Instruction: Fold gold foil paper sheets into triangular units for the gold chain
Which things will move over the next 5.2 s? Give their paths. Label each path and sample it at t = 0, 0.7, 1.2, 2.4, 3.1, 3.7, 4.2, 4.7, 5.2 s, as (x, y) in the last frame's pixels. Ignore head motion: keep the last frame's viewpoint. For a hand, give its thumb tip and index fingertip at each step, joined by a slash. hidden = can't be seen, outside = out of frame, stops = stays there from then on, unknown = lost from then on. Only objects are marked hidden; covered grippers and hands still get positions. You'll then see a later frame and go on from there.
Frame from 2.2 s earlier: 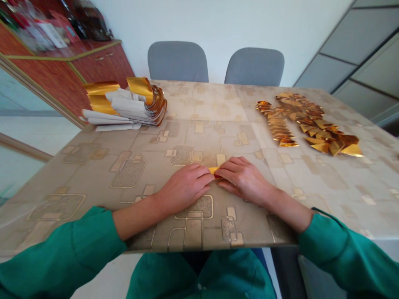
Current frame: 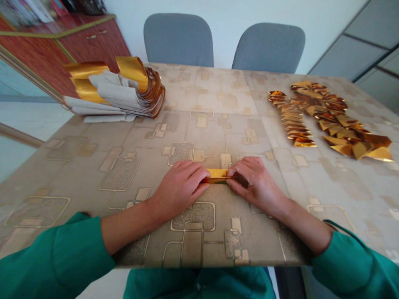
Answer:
gold foil paper sheet: (218, 175) (216, 178) (217, 179) (218, 180) (220, 178) (218, 179) (219, 180) (220, 182) (220, 184)
left hand: (208, 182)/(206, 180) (210, 186)/(206, 186) (211, 189)/(205, 190) (206, 184)/(200, 182) (208, 199)/(218, 192) (199, 198)/(209, 191) (197, 200)/(205, 192) (209, 188)/(208, 189) (212, 192)/(207, 196)
right hand: (228, 179)/(231, 180) (224, 191)/(229, 188) (228, 192)/(230, 192) (226, 184)/(234, 188) (233, 181)/(236, 181) (237, 201)/(229, 192) (238, 201)/(231, 195) (229, 173)/(229, 173) (227, 175)/(231, 179)

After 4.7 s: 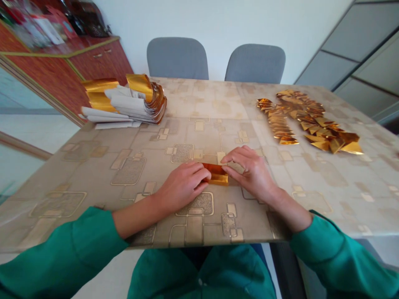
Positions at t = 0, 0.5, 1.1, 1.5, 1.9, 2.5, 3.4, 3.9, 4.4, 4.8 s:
left hand: (207, 181)/(206, 181) (210, 182)/(205, 188) (209, 184)/(208, 187) (207, 189)/(207, 189) (202, 181)/(200, 183) (214, 200)/(215, 183) (210, 191)/(209, 185) (209, 190)/(210, 183) (209, 185)/(209, 184) (215, 198)/(211, 188)
right hand: (223, 165)/(223, 165) (222, 168)/(225, 171) (224, 169)/(227, 173) (217, 178)/(220, 180) (219, 178)/(220, 181) (227, 179)/(219, 179) (247, 175)/(236, 172) (226, 174)/(218, 178) (224, 179)/(218, 178) (224, 177)/(218, 180)

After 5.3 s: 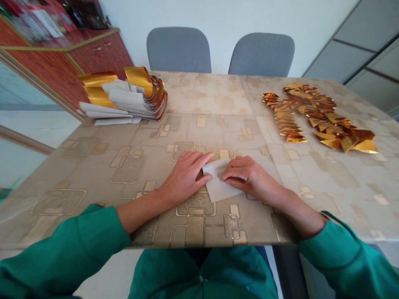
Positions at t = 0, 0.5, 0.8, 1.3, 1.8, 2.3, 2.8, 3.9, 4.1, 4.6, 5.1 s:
gold foil paper sheet: (220, 179) (220, 178) (220, 179) (223, 179) (227, 180) (222, 167) (223, 167) (223, 168) (223, 167) (222, 167) (220, 165)
left hand: (212, 174)/(215, 156) (206, 169)/(214, 150) (212, 175)/(219, 167) (219, 196)/(222, 182) (212, 195)/(224, 196) (223, 184)/(222, 183) (221, 178)/(221, 180) (217, 173)/(215, 177) (218, 173)/(213, 177) (215, 173)/(209, 173) (221, 183)/(220, 181)
right hand: (224, 180)/(222, 184) (225, 180)/(220, 177) (225, 179)/(224, 177) (228, 176)/(226, 175) (233, 167)/(221, 166) (234, 180)/(227, 182) (227, 181)/(230, 185) (227, 175)/(232, 182) (228, 175)/(232, 182) (228, 176)/(232, 182) (229, 175)/(231, 178)

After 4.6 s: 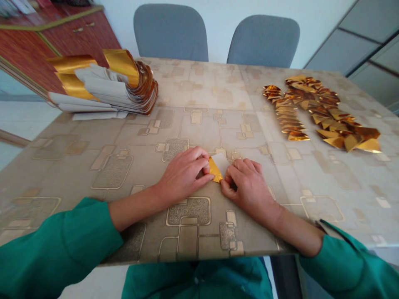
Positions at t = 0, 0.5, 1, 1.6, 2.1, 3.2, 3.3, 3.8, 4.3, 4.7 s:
gold foil paper sheet: (218, 168) (216, 166) (217, 165) (208, 177) (208, 177) (209, 178) (209, 178) (214, 171) (215, 173) (212, 176)
left hand: (210, 175)/(204, 174) (216, 189)/(216, 184) (219, 182)/(217, 182) (204, 193)/(208, 192) (205, 198)/(213, 196) (207, 204)/(214, 195) (209, 208)/(213, 195) (207, 187)/(209, 185) (203, 182)/(208, 179) (211, 194)/(207, 182)
right hand: (225, 177)/(229, 184) (226, 177)/(228, 180) (231, 176)/(227, 177) (224, 190)/(223, 193) (218, 181)/(219, 185) (219, 182)/(222, 181) (220, 179)/(222, 181) (220, 188)/(217, 182) (227, 186)/(218, 180) (218, 190)/(214, 184)

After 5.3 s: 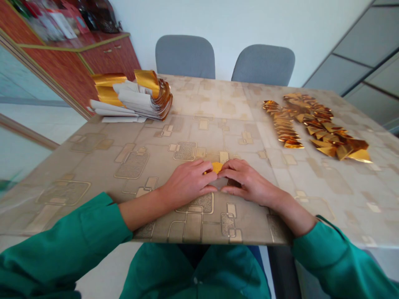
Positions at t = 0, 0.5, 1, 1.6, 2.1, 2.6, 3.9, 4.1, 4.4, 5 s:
left hand: (215, 190)/(211, 179) (218, 188)/(210, 180) (216, 180)/(210, 180) (216, 182)/(213, 179) (213, 184)/(215, 180) (209, 187)/(217, 184) (210, 194)/(215, 184) (208, 182)/(211, 181) (209, 181)/(208, 181) (210, 178)/(212, 176)
right hand: (221, 190)/(217, 181) (225, 184)/(223, 184) (220, 178)/(224, 181) (218, 177)/(222, 174) (220, 178)/(223, 179) (221, 178)/(223, 179) (228, 181)/(222, 182) (226, 181)/(220, 182) (226, 183)/(220, 184) (230, 173)/(223, 173)

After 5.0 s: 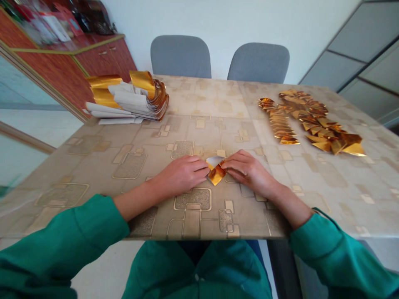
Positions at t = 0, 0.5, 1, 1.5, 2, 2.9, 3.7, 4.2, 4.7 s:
left hand: (208, 176)/(209, 174) (209, 177)/(209, 175) (209, 178)/(211, 177) (211, 179)/(212, 178) (206, 179)/(211, 179) (204, 177)/(210, 178) (202, 180)/(213, 178) stops
right hand: (227, 170)/(220, 171) (222, 179)/(218, 175) (219, 180)/(216, 179) (218, 184)/(216, 178) (220, 177)/(221, 179) (215, 178)/(217, 181) (217, 172)/(220, 176) (215, 171)/(218, 173) (214, 172)/(217, 174)

